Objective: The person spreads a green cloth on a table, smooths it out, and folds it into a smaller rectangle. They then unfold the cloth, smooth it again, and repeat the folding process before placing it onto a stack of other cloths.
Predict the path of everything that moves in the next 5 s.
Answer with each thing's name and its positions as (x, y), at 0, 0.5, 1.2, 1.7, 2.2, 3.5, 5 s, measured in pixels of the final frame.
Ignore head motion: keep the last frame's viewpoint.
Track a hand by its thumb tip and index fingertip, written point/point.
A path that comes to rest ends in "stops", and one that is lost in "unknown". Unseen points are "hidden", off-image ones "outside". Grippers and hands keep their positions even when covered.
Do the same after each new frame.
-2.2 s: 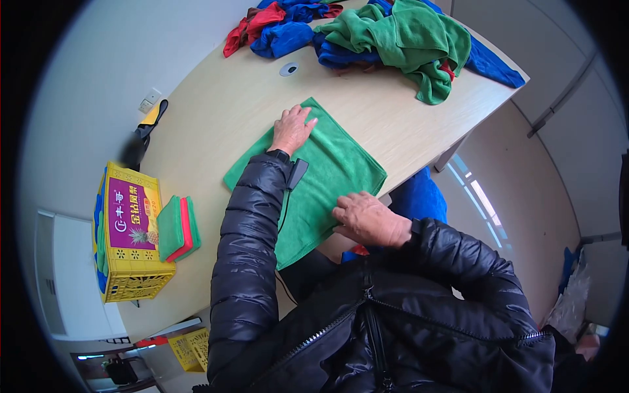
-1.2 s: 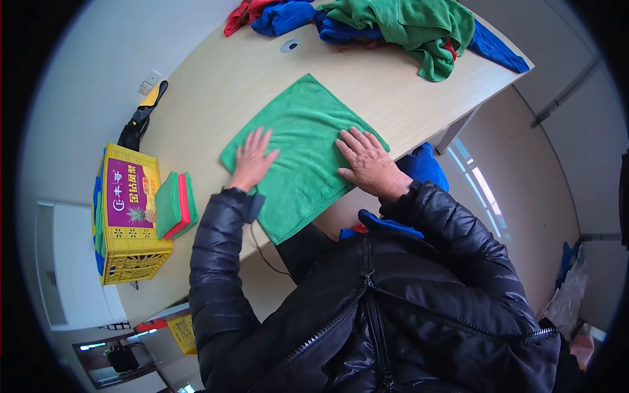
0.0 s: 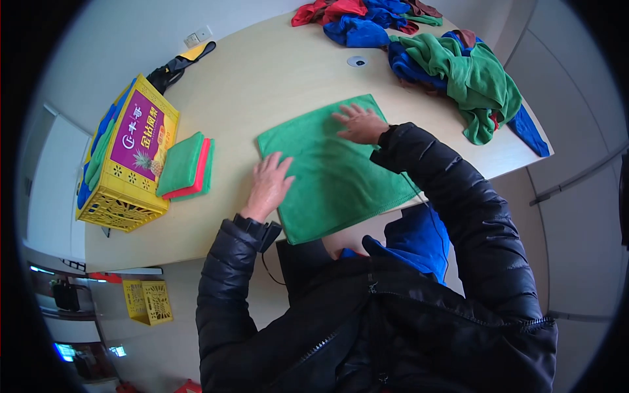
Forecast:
green cloth: (334, 166) (334, 170) (337, 172) (332, 178) (330, 181) stops
left hand: (291, 178)/(291, 158) (308, 193)/(311, 175) (309, 231)/(310, 219) (297, 245)/(294, 234) (293, 246)/(288, 228) (277, 245)/(276, 239) (261, 202)/(257, 203)
right hand: (341, 136)/(337, 114) (351, 164)/(341, 142) (385, 195)/(376, 173) (374, 217)/(362, 198) (385, 224)/(373, 199) (410, 194)/(403, 187) (391, 170)/(398, 171)

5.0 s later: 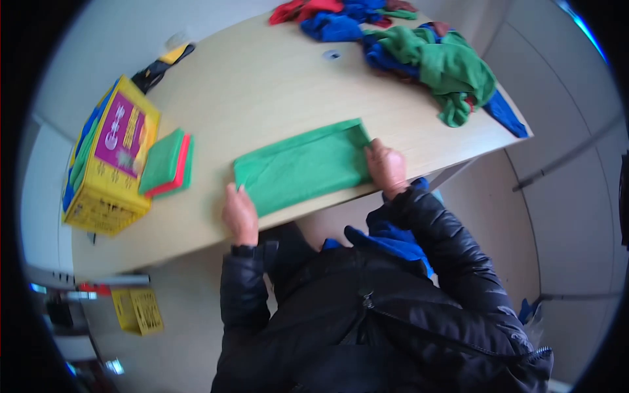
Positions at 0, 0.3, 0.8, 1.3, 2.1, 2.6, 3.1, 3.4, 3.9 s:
left hand: (241, 189)/(236, 191) (243, 186)/(240, 187) (242, 188)/(236, 191) (244, 188)/(239, 192) (244, 187)/(240, 193) (237, 189)/(233, 191) (294, 200)/(293, 192) (280, 203)/(278, 199) (273, 189)/(270, 177)
right hand: (366, 151)/(374, 152) (372, 150)/(378, 151) (372, 150)/(377, 152) (370, 151)/(376, 152) (371, 148)/(378, 149) (373, 150)/(377, 143) (317, 198)/(312, 189) (342, 192)/(339, 185) (338, 173)/(335, 157)

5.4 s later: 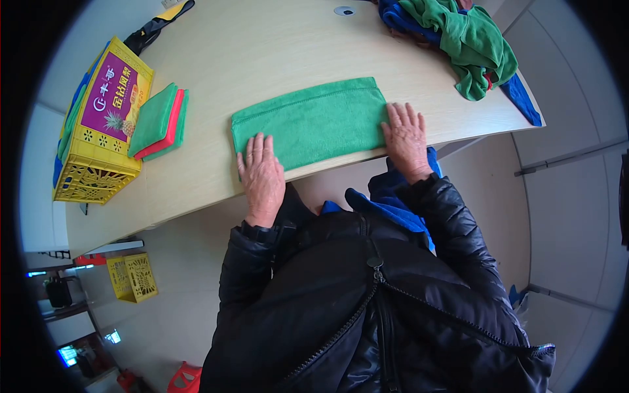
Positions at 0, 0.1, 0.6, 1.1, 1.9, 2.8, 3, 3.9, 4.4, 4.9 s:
green cloth: (313, 124) (315, 123) (319, 122) (315, 123) (307, 123) (294, 132) (320, 120) (333, 122) (330, 117) (322, 123)
left hand: (278, 158)/(269, 137) (276, 157)/(268, 136) (314, 149)/(309, 125) (256, 154)/(248, 136) (243, 147)/(229, 143) (234, 112)/(240, 102) (301, 82)/(303, 80) (314, 137)/(310, 116) (317, 147)/(306, 118) (310, 134)/(297, 107)
right hand: (384, 126)/(389, 104) (390, 122)/(395, 99) (350, 144)/(346, 119) (390, 125)/(392, 102) unknown

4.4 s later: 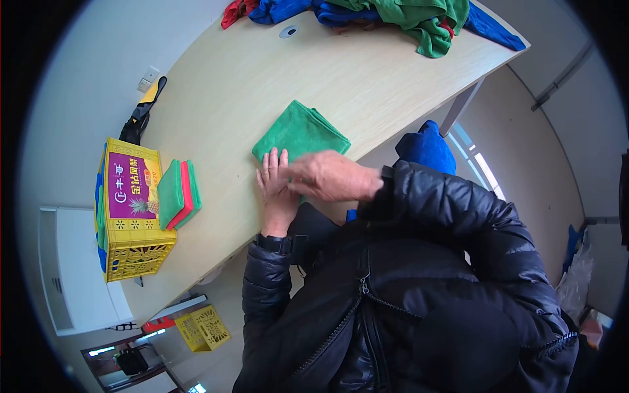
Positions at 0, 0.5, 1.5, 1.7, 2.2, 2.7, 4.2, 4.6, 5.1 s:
green cloth: (301, 141) (296, 150) (297, 151) (296, 152) (296, 153) (294, 154) (298, 148) stops
left hand: (299, 172)/(281, 151) (289, 164)/(270, 144) (300, 175)/(279, 157) (325, 184)/(306, 156) (331, 208)/(329, 174) (301, 192)/(293, 168) (299, 143)/(277, 129) (308, 162)/(281, 143) (310, 176)/(285, 153)
right hand: (301, 202)/(288, 183) (294, 160)/(289, 133) (303, 148)/(299, 133) (300, 150)/(292, 131) (298, 153)/(288, 131) (306, 168)/(298, 143) (298, 146)/(295, 119) (302, 159)/(297, 129) (307, 167)/(302, 137)

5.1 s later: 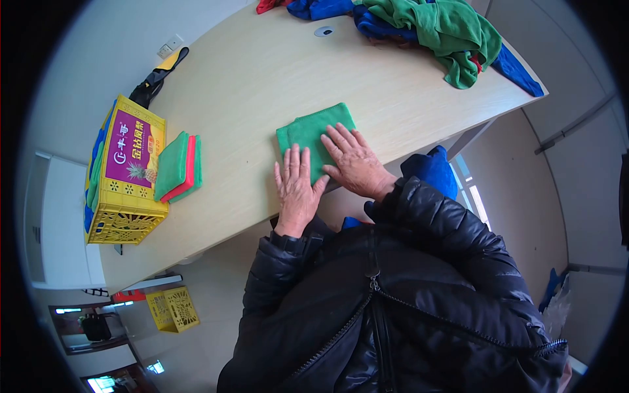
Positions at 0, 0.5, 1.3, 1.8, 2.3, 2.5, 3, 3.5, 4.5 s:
green cloth: (318, 146) (311, 147) (310, 147) (308, 145) (308, 141) (309, 138) (307, 140) (302, 143) (296, 151)
left hand: (326, 176)/(306, 149) (270, 167)/(260, 150) (333, 185)/(317, 154) (332, 190)/(329, 161) (326, 176)/(321, 160) (314, 177)/(312, 163) (308, 179)/(306, 163) (297, 178)/(290, 153) (300, 164)/(277, 146)
right hand: (325, 167)/(326, 136) (326, 160)/(321, 143) (327, 148)/(321, 125) (327, 147)/(321, 125) (325, 152)/(323, 126) (321, 155)/(324, 128) unknown

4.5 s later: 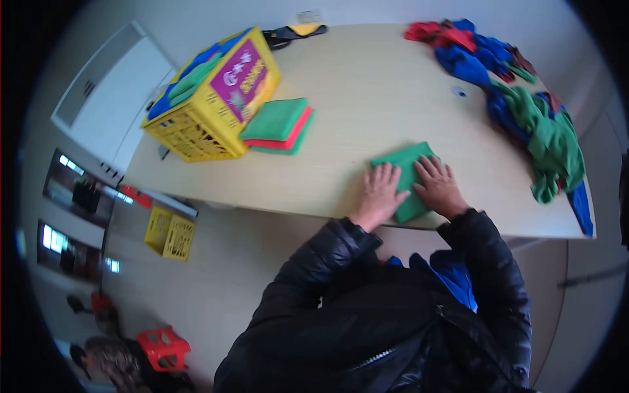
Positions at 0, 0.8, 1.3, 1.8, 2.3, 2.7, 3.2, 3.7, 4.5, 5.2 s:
green cloth: (408, 181) (415, 187) (415, 190) (419, 192) (408, 190) (371, 207) (291, 163) (275, 111) (282, 114) (282, 114)
left hand: (406, 193)/(395, 167) (423, 205)/(417, 174) (424, 213)/(414, 181) (425, 184)/(417, 161) (405, 223)/(401, 200) (367, 232)/(373, 233) (276, 158)/(281, 155) (262, 110)/(265, 111) (342, 182)/(342, 187) (356, 187)/(354, 188)
right hand: (414, 186)/(418, 163) (415, 189)/(419, 165) (426, 193)/(432, 169) (417, 192)/(426, 169) (421, 187)/(430, 164) (388, 208)/(397, 181) (421, 205)/(427, 185) (422, 205)/(427, 185) (547, 156)/(551, 155) (540, 102)/(539, 99)

